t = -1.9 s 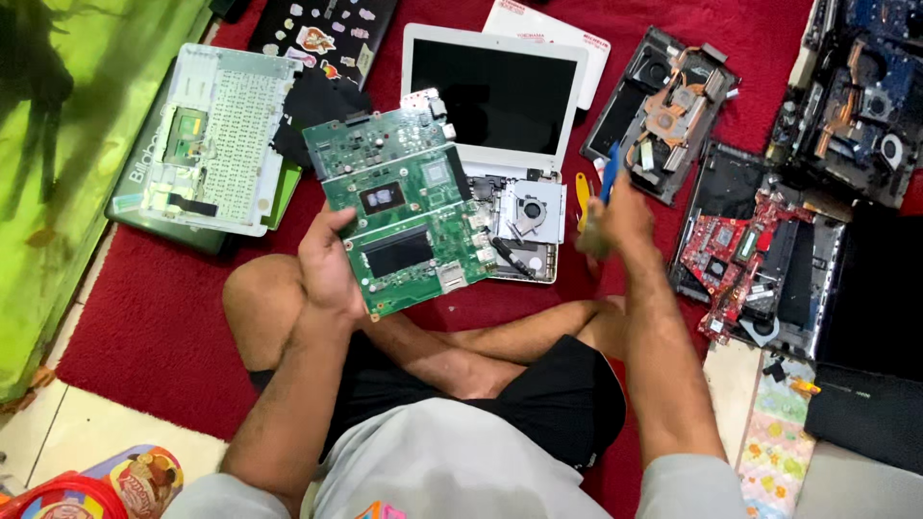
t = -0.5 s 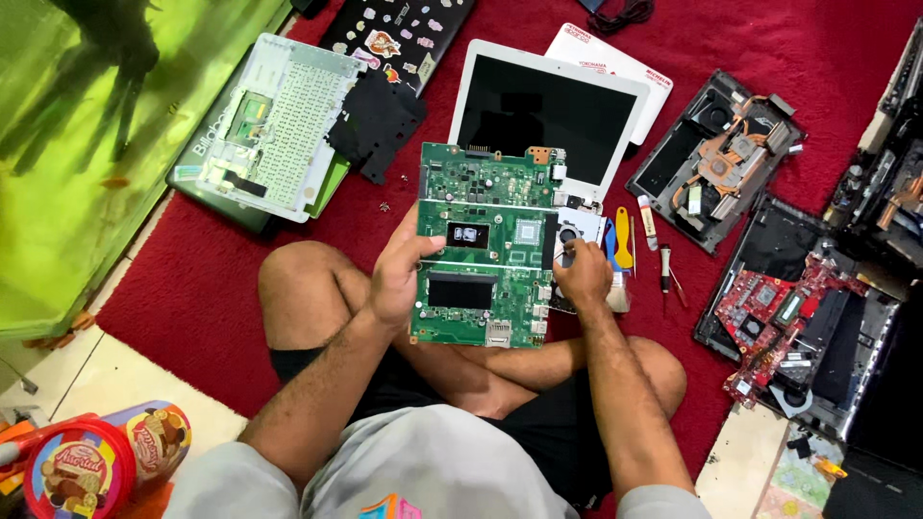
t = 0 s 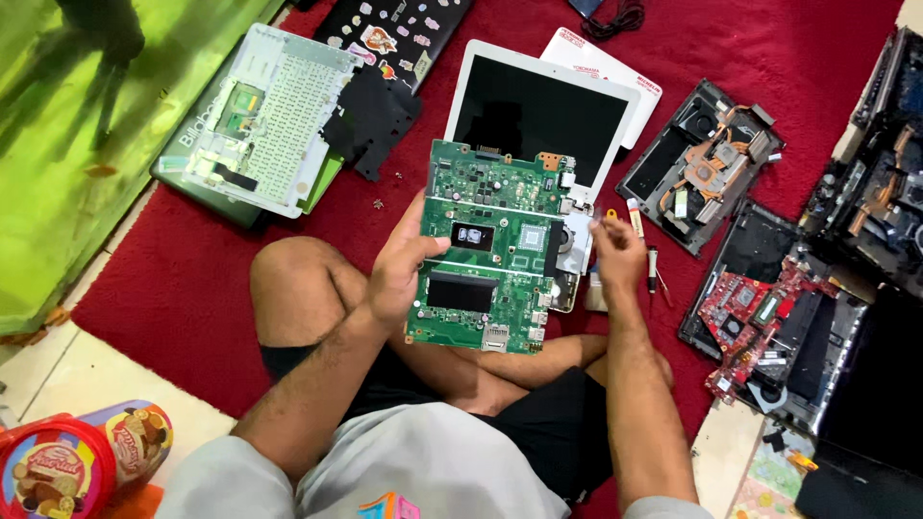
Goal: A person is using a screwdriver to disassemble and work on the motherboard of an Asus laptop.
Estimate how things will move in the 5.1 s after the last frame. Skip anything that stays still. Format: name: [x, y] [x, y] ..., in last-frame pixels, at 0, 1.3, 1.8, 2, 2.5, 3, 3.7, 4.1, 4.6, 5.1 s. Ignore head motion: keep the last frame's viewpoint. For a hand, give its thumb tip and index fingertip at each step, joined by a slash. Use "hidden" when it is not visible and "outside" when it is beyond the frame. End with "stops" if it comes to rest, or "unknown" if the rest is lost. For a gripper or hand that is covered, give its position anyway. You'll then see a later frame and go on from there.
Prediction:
green laptop motherboard: [489, 247] [495, 255] [498, 253] [497, 252] [497, 251] [484, 238] [462, 218] [514, 251] stops
small silver heatsink plate: [583, 211] [484, 245] [484, 243] [484, 241] [483, 241] [467, 225] [447, 203] [505, 237] stops
left hand: [443, 242]/[450, 179] [485, 248]/[483, 212] [480, 243]/[478, 209] [481, 243]/[479, 209] [481, 241]/[478, 212] [467, 233]/[450, 182] [449, 214]/[449, 183] [509, 262]/[519, 258] [516, 275]/[515, 265] [504, 260]/[504, 261]
right hand: [587, 227]/[599, 223] [495, 262]/[503, 236] [495, 260]/[502, 232] [497, 261]/[504, 228] [499, 259]/[506, 225] [552, 254]/[550, 244] [563, 239]/[577, 222] [578, 253]/[679, 161] [549, 261]/[657, 176] [548, 262]/[657, 186]

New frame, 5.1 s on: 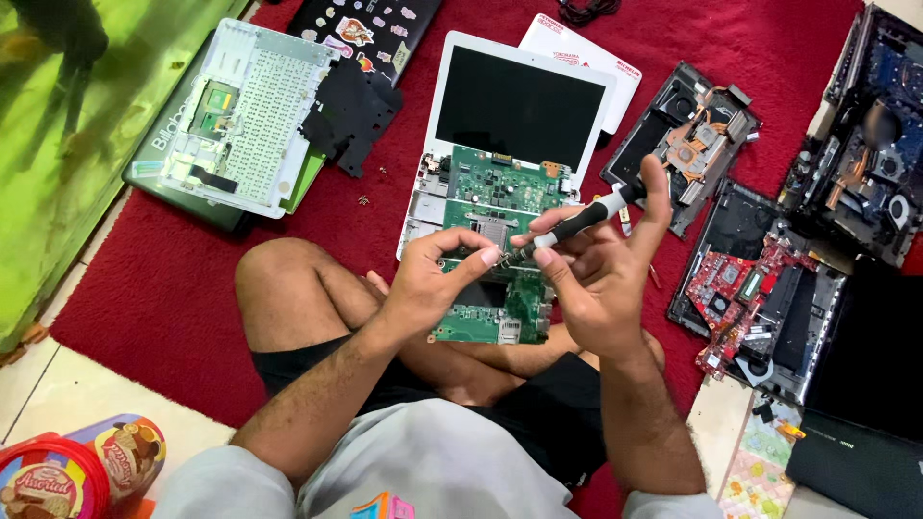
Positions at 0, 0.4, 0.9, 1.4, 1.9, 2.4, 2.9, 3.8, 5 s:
green laptop motherboard: [500, 245] [508, 249] [511, 249] [522, 252] [516, 252] [514, 252] [509, 251] [508, 259] [498, 261]
black and white screwdriver: [577, 223] [601, 227] [582, 229] [571, 235] [619, 253] [611, 281] [623, 248] [531, 234] [513, 227]
small silver heatsink plate: [492, 231] [498, 234] [502, 233] [505, 236] [508, 239] [506, 237] [501, 239] [502, 250] [496, 252]
left hand: [493, 251]/[494, 252] [495, 251]/[498, 252] [498, 251]/[502, 257] [489, 252]/[496, 258] [492, 251]/[497, 253] [490, 247]/[491, 249] [476, 231]/[451, 163] [496, 247]/[502, 216] [491, 251]/[488, 214]
right hand: [538, 250]/[642, 169] [554, 250]/[671, 183] [542, 255]/[644, 181] [533, 262]/[636, 185] [563, 258]/[710, 234] [555, 271]/[662, 285] [590, 244]/[687, 235] [506, 235]/[577, 195] [522, 233]/[502, 198]

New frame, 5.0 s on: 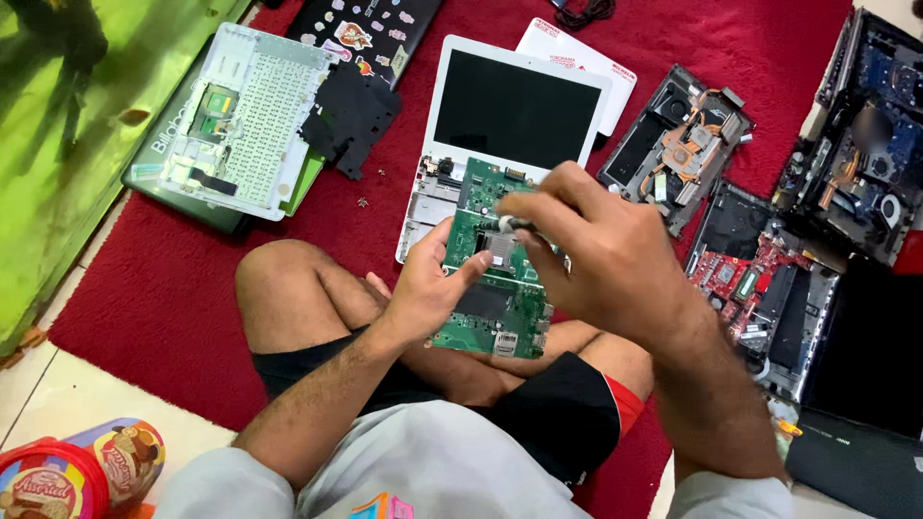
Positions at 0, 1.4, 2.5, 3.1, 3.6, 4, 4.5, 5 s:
green laptop motherboard: [499, 259] [500, 260] [494, 233] [509, 245] [516, 252] [513, 248] [507, 243] [505, 247]
black and white screwdriver: [515, 225] [514, 229] [566, 253] [563, 255] [558, 258] [562, 260] [558, 263] [588, 244]
small silver heatsink plate: [498, 251] [499, 250] [485, 221] [499, 236] [502, 232] [496, 229] stops
left hand: [492, 250]/[489, 214] [494, 247]/[493, 219] [492, 247]/[498, 237] [488, 244]/[490, 247] [467, 227]/[474, 243] [467, 225]/[470, 239] [465, 223]/[469, 235] [473, 229]/[474, 237]
right hand: [524, 231]/[505, 197] [511, 214]/[524, 222] [557, 254]/[573, 244] [552, 254]/[557, 247] [555, 261]/[569, 256] [569, 267]/[588, 268] [568, 270]/[575, 274] [578, 249]/[634, 216]

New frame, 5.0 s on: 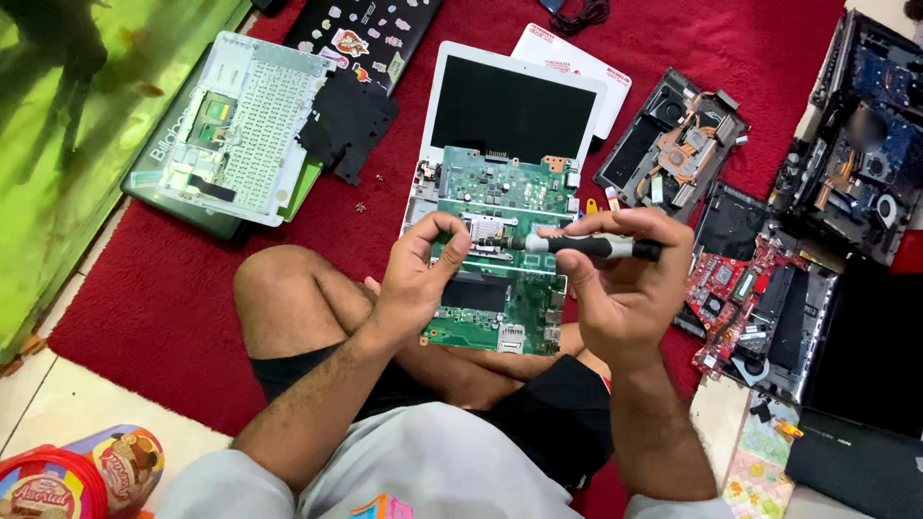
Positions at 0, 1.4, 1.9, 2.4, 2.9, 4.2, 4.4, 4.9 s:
black and white screwdriver: [580, 245] [553, 255] [544, 260] [539, 261] [549, 256] [549, 257] [548, 255] [550, 265]
left hand: [467, 232]/[468, 239] [473, 248]/[449, 176] [474, 261]/[439, 173] [465, 255]/[442, 174] [459, 247]/[437, 173] [486, 256]/[489, 248] [481, 250]/[479, 245] [477, 247]/[472, 242]
right hand: [570, 251]/[624, 217] [524, 266]/[557, 244] [532, 266]/[526, 233] [544, 249]/[539, 247] [533, 252]/[535, 241] [548, 261]/[542, 245] [543, 260]/[536, 245] [544, 267]/[542, 253]

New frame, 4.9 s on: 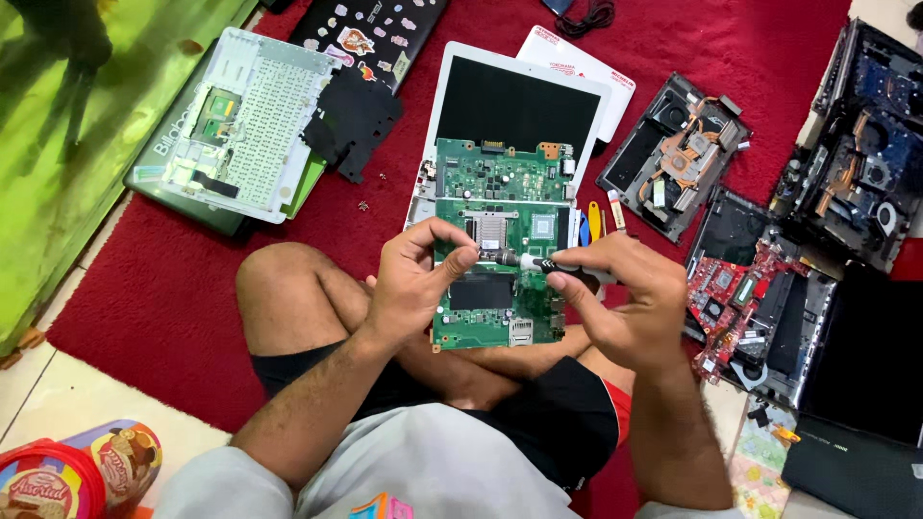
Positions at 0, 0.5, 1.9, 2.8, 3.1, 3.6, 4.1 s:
black and white screwdriver: [554, 267] [563, 267] [560, 259] [511, 265] [511, 260] [495, 260] [504, 262]
left hand: [481, 248]/[475, 243] [456, 227]/[456, 229] [488, 263]/[433, 151] [487, 266]/[464, 181] [483, 264]/[465, 182] [468, 253]/[461, 176] [469, 255]/[458, 178]
right hand: [548, 269]/[547, 255] [564, 272]/[571, 259] [562, 261]/[562, 251] [514, 271]/[527, 267] [531, 274]/[498, 241] [508, 269]/[520, 267] [509, 265]/[488, 241]

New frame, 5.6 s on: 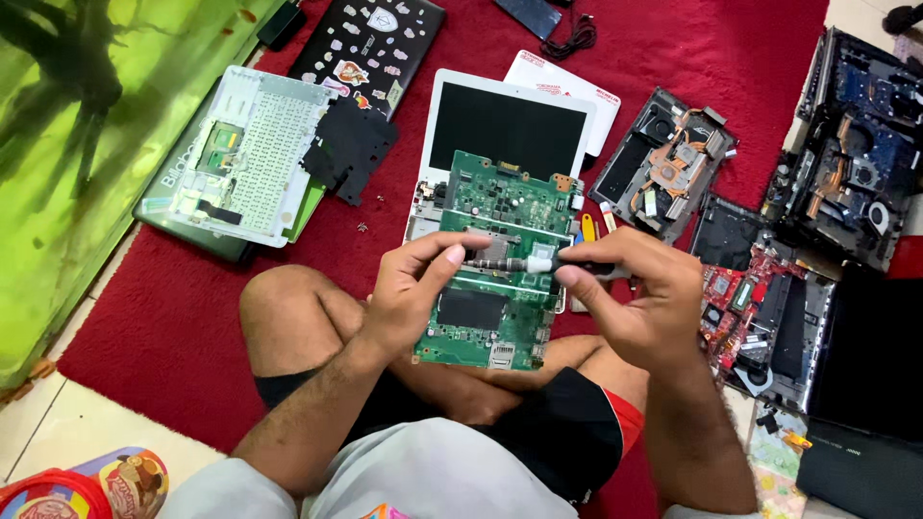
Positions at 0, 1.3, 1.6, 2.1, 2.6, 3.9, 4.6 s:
green laptop motherboard: [499, 261] [509, 265] [496, 262] [486, 259] [483, 258] [483, 263] [476, 264]
black and white screwdriver: [555, 265] [522, 265] [546, 269] [550, 275] [560, 275] [596, 260] [543, 253]
small silver heatsink plate: [490, 249] [497, 249] [483, 241] [473, 242] [473, 246] [474, 254] [470, 256]
left hand: [461, 248]/[483, 235] [484, 256]/[486, 258] [479, 262]/[474, 251] [471, 256]/[467, 244] [477, 266]/[473, 252] [470, 261]/[444, 194] [453, 269]/[422, 197]
right hand: [557, 265]/[560, 254] [517, 274]/[530, 264] [552, 272]/[562, 262] [555, 273]/[562, 266] [562, 271]/[568, 262] [572, 256]/[612, 238] [552, 263]/[552, 260]

